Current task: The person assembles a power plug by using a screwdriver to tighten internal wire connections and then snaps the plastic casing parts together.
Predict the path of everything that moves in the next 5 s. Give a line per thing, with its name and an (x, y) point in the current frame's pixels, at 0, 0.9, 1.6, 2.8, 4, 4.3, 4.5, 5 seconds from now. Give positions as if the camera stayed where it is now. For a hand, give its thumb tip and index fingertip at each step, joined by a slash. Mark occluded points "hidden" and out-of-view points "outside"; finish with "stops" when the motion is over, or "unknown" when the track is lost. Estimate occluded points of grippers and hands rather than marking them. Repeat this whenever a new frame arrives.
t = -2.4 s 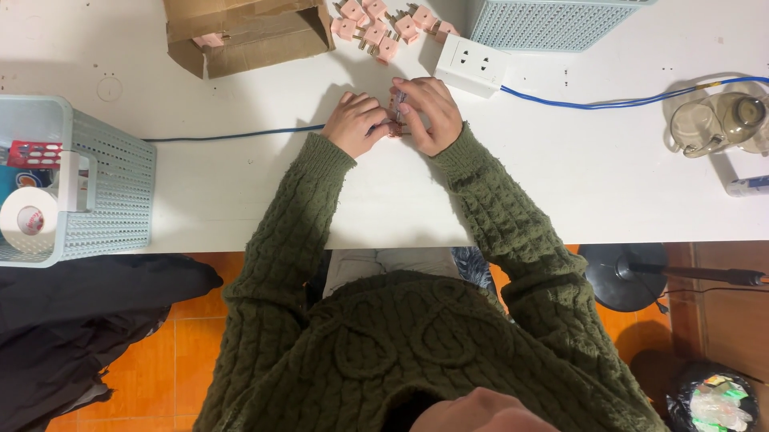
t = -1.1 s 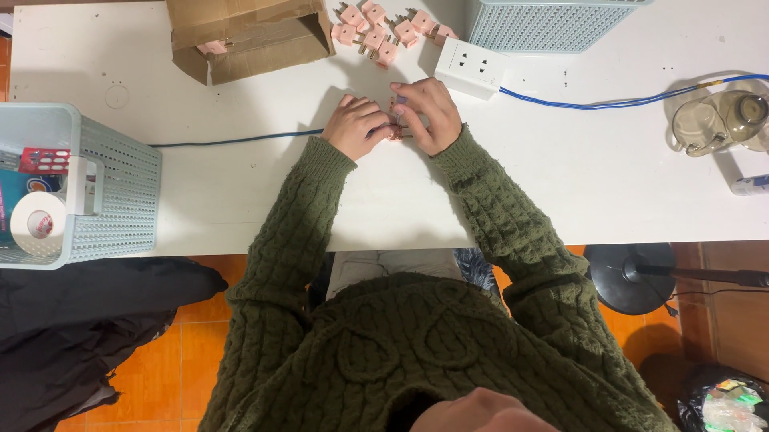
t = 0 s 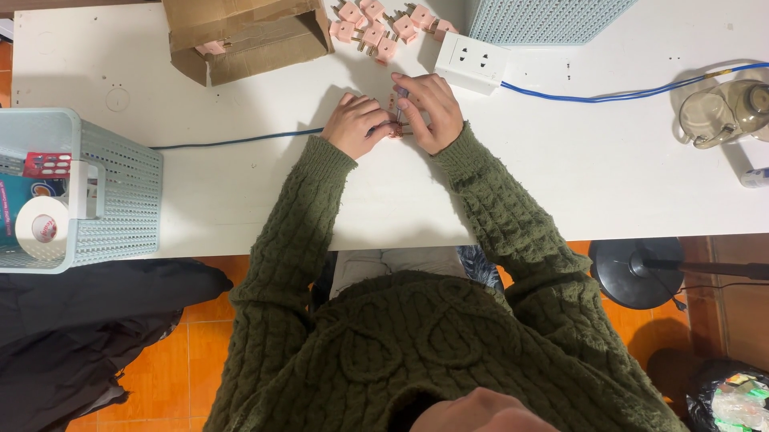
left hand: (393, 124)/(387, 125) (393, 124)/(387, 126) (392, 125)/(387, 126) (391, 140)/(388, 132) stops
right hand: (403, 100)/(395, 80) (401, 101)/(397, 80) (396, 105)/(394, 85) (396, 107)/(394, 89) (396, 114)/(395, 98) (394, 114)/(394, 94) stops

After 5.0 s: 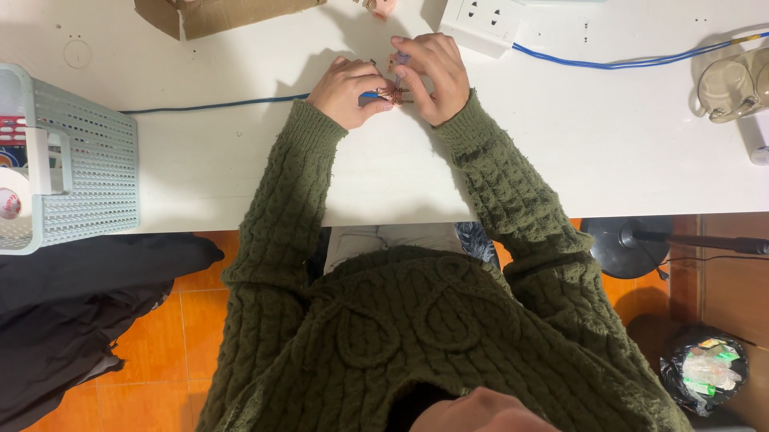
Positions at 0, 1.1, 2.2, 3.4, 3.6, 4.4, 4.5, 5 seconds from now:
small clear-handled screwdriver: (400, 65) (401, 62) (448, 34) (437, 51) stops
right hand: (400, 68)/(396, 44) (399, 66)/(397, 43) (441, 35)/outside (442, 54)/(439, 55) (440, 54)/(439, 54) (401, 104)/(409, 98) stops

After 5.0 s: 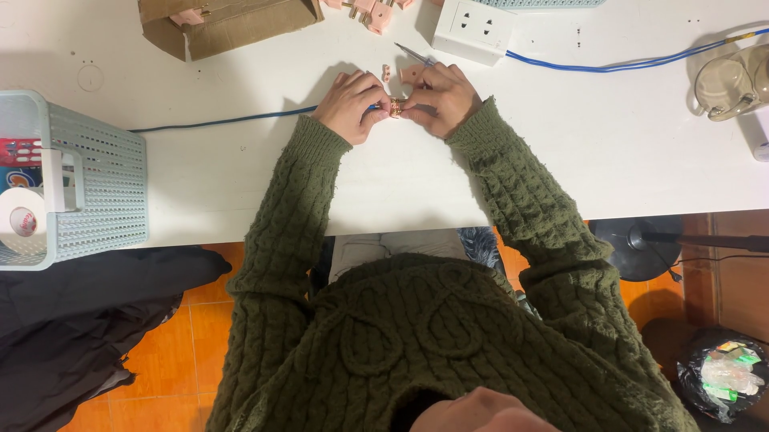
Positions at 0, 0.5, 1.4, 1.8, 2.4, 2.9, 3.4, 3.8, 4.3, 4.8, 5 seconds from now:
left hand: (383, 110)/(382, 113) (392, 98)/(387, 101) (393, 95)/(392, 95) (389, 92)/(395, 95) (392, 92)/(393, 101) (388, 108)/(383, 110) stops
right hand: (399, 115)/(406, 110) (401, 99)/(406, 93) (404, 94)/(403, 95) (406, 96)/(402, 96) (405, 94)/(401, 93) (402, 105)/(405, 100) (399, 108)/(401, 105) stops

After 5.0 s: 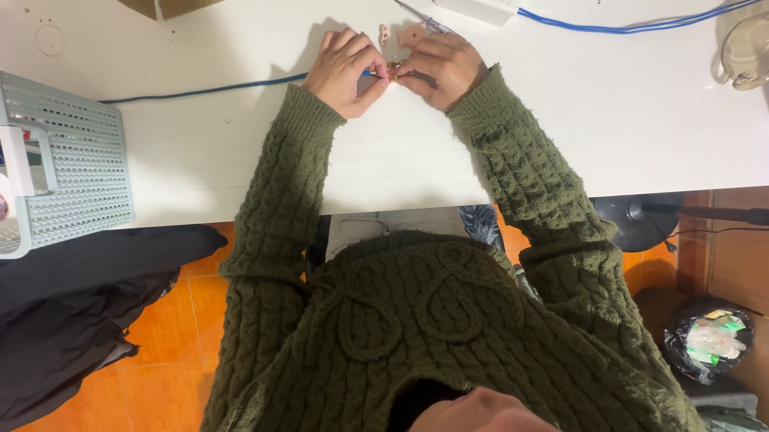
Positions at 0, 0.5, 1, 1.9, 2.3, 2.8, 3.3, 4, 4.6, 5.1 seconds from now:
small clear-handled screwdriver: (433, 24) (433, 24) (433, 24) (433, 24) (433, 24) (433, 24) (433, 24) (437, 27) (457, 2) (427, 23)
left hand: (385, 79)/(378, 78) (383, 79)/(378, 78) (385, 79)/(379, 76) (390, 79)/(380, 75) (392, 77)/(384, 73) (395, 74)/(386, 73) (381, 79)/(383, 71) (377, 73)/(389, 64) (381, 71)/(397, 60) (389, 71)/(399, 63)
right hand: (396, 80)/(397, 75) (396, 79)/(398, 74) (395, 79)/(395, 74) (397, 76)/(394, 73) (398, 74)/(397, 72) (401, 74)/(398, 72) (401, 75)/(399, 73) (437, 34)/(433, 29) outside (436, 13)/outside

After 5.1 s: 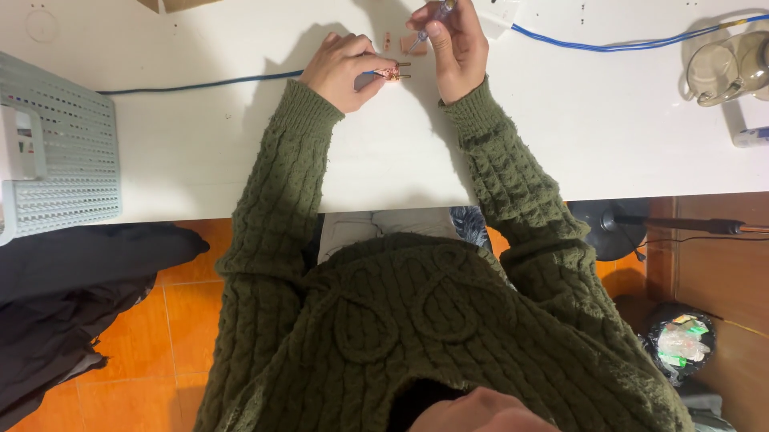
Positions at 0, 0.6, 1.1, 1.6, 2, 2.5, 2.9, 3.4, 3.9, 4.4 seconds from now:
small clear-handled screwdriver: (433, 23) (407, 58) (409, 52) (410, 48) (407, 49) (404, 56) (399, 53) stops
left hand: (384, 77)/(393, 69) (379, 82)/(383, 76) (383, 83)/(385, 75) (382, 83)/(382, 75) (385, 81)/(375, 77) (383, 79)/(379, 72) stops
right hand: (434, 21)/outside (418, 46)/(410, 53) (418, 48)/(404, 41) (408, 47)/(411, 42) (398, 56)/(405, 30) (390, 60)/(390, 35) (392, 54)/(388, 33) (401, 52)/(391, 26) (404, 51)/(390, 30) (391, 53)/(388, 32)

